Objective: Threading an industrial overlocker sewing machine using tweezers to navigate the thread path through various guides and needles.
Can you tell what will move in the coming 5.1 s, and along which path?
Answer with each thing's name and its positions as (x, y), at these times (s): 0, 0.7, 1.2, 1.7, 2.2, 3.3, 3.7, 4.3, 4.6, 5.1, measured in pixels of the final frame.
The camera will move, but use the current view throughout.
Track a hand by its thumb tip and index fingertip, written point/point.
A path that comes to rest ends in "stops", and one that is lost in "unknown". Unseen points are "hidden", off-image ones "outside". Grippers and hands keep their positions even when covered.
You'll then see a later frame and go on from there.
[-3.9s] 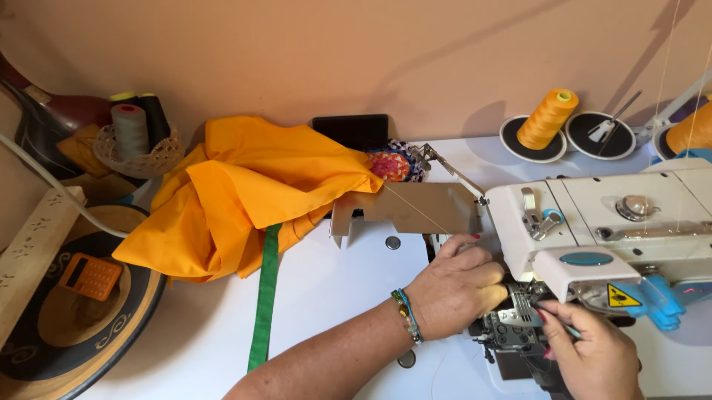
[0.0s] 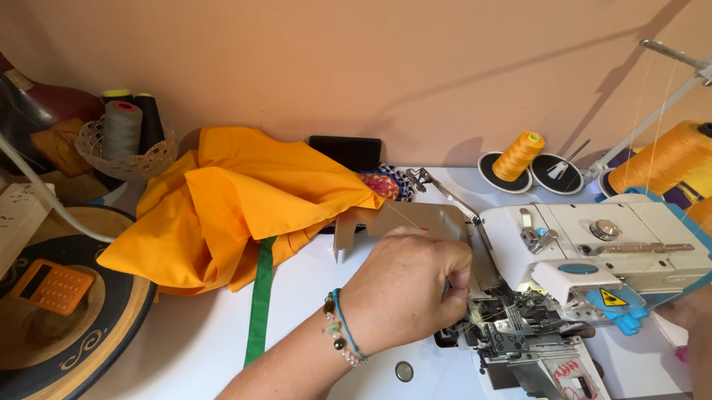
metal tweezers with teal grip: hidden (637, 380) hidden hidden hidden hidden (540, 331) (541, 332) (529, 335) (533, 332)
yellow thread strand: (481, 319) (506, 334) (480, 320) (475, 311) (484, 328) (514, 317) (508, 307) (517, 323) (511, 321) (510, 311)
left hand: (453, 290)/(451, 294) (477, 308)/(469, 316) (486, 330)/(482, 326) (473, 332)/(496, 304) (479, 316)/(469, 338) (477, 344)/(475, 338) (483, 318)/(495, 306) (510, 329)/(515, 322) (505, 320)/(507, 318) (501, 307)/(506, 313)

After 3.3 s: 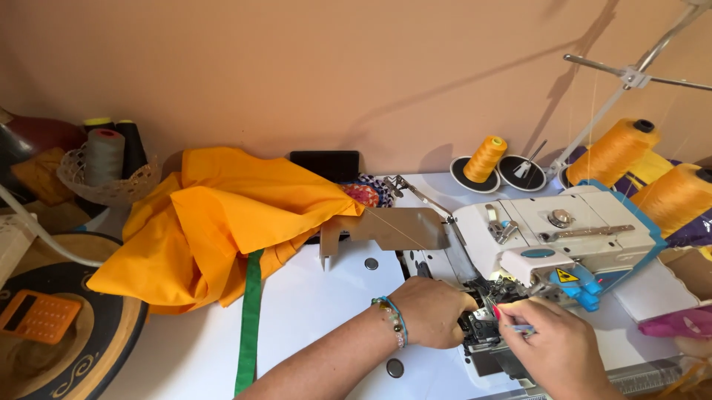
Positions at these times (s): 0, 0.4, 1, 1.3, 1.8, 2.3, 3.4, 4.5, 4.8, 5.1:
metal tweezers with teal grip: hidden (508, 313) (508, 313) (498, 318) (502, 315) (499, 312) (503, 332) (492, 332) (488, 332) (484, 339)
yellow thread strand: (484, 302) (478, 294) (487, 307) (482, 306) (480, 297) (480, 292) (456, 298) (465, 320) hidden hidden
left hand: (452, 329)/(451, 325) (456, 305)/(467, 294) (481, 313)/(485, 306) (476, 306)/(478, 304) (471, 294)/(477, 300) (473, 286)/(478, 301) (434, 293)/(440, 294) (451, 317)/(456, 317) (454, 313)/(453, 318) (457, 317)/(459, 319)
right hand: (507, 317)/(504, 312) (501, 309)/(495, 301) (499, 318)/(493, 312) (490, 321)/(488, 304) (515, 330)/(503, 301) (507, 322)/(501, 302) (502, 332)/(498, 322) (500, 340)/(494, 325) (493, 341)/(489, 327) (483, 340)/(482, 330)

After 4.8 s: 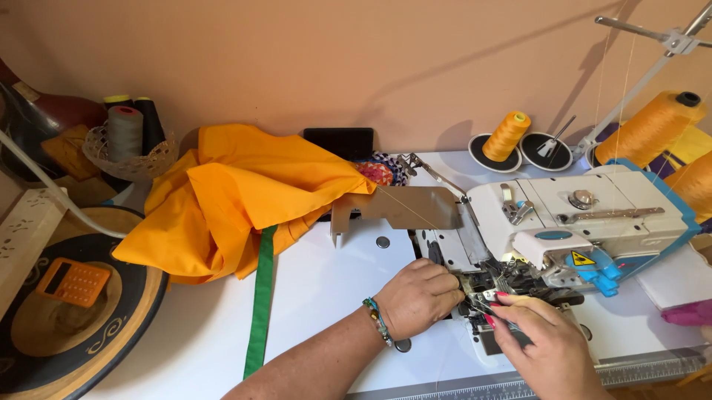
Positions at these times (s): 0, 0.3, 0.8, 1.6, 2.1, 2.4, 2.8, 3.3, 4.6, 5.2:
metal tweezers with teal grip: (493, 312) (489, 318) (486, 318) (528, 308) (506, 295) (507, 289) stops
left hand: (458, 292)/(458, 297) (461, 296)/(463, 298) (456, 294)/(461, 296) (452, 289)/(459, 278) (442, 288)/(452, 278) (436, 289)/(446, 280) stops
right hand: (498, 321)/(495, 307) (487, 319)/(487, 310) (486, 315)/(486, 310) (525, 302)/(524, 306) (504, 294)/(512, 302) (504, 292)/(510, 296) (503, 288)/(512, 290) (504, 291)/(512, 297) (499, 288)/(504, 289) (501, 290)/(507, 293)

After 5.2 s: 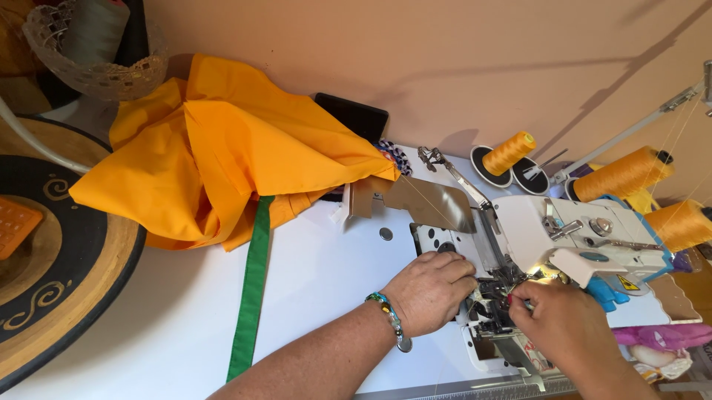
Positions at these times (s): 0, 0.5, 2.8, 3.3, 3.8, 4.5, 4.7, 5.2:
metal tweezers with teal grip: (522, 301) (522, 302) hidden hidden hidden (550, 314) (535, 314) (524, 304)
yellow thread strand: hidden hidden hidden hidden (499, 292) (491, 313) (488, 309) (482, 305)

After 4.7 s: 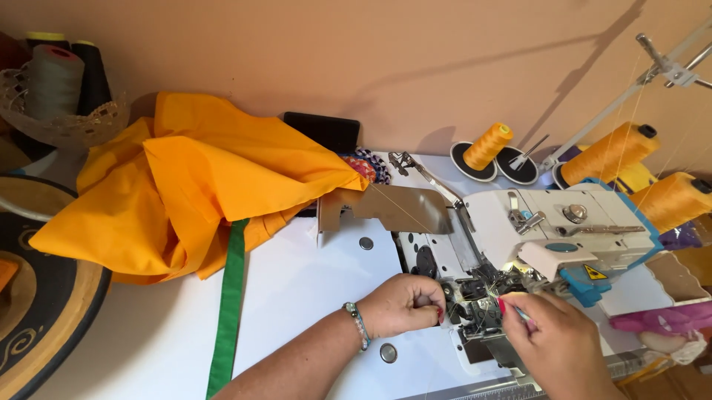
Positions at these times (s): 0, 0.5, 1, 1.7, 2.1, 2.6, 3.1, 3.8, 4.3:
metal tweezers with teal grip: (515, 310) (508, 300) (503, 317) (494, 308) (493, 307) (490, 304) (490, 306) (517, 305) (507, 300)
yellow thread strand: (467, 310) (464, 305) (473, 306) (463, 293) (461, 291) (460, 288) (460, 290) (477, 302) (472, 302)
left hand: (435, 314)/(442, 320) (428, 311)/(440, 312) (469, 316)/(473, 293) (460, 299)/(470, 296) (460, 295)/(470, 294) (460, 295)/(469, 293) (459, 296)/(469, 297) (465, 308)/(458, 312) (460, 306)/(459, 306)
right hand: (511, 310)/(506, 302) (499, 299)/(495, 291) (491, 310)/(483, 307) (486, 306)/(473, 300) (484, 304)/(474, 297) (482, 302)/(472, 297) (481, 302)/(471, 297) (507, 302)/(503, 297) (496, 300)/(490, 303)

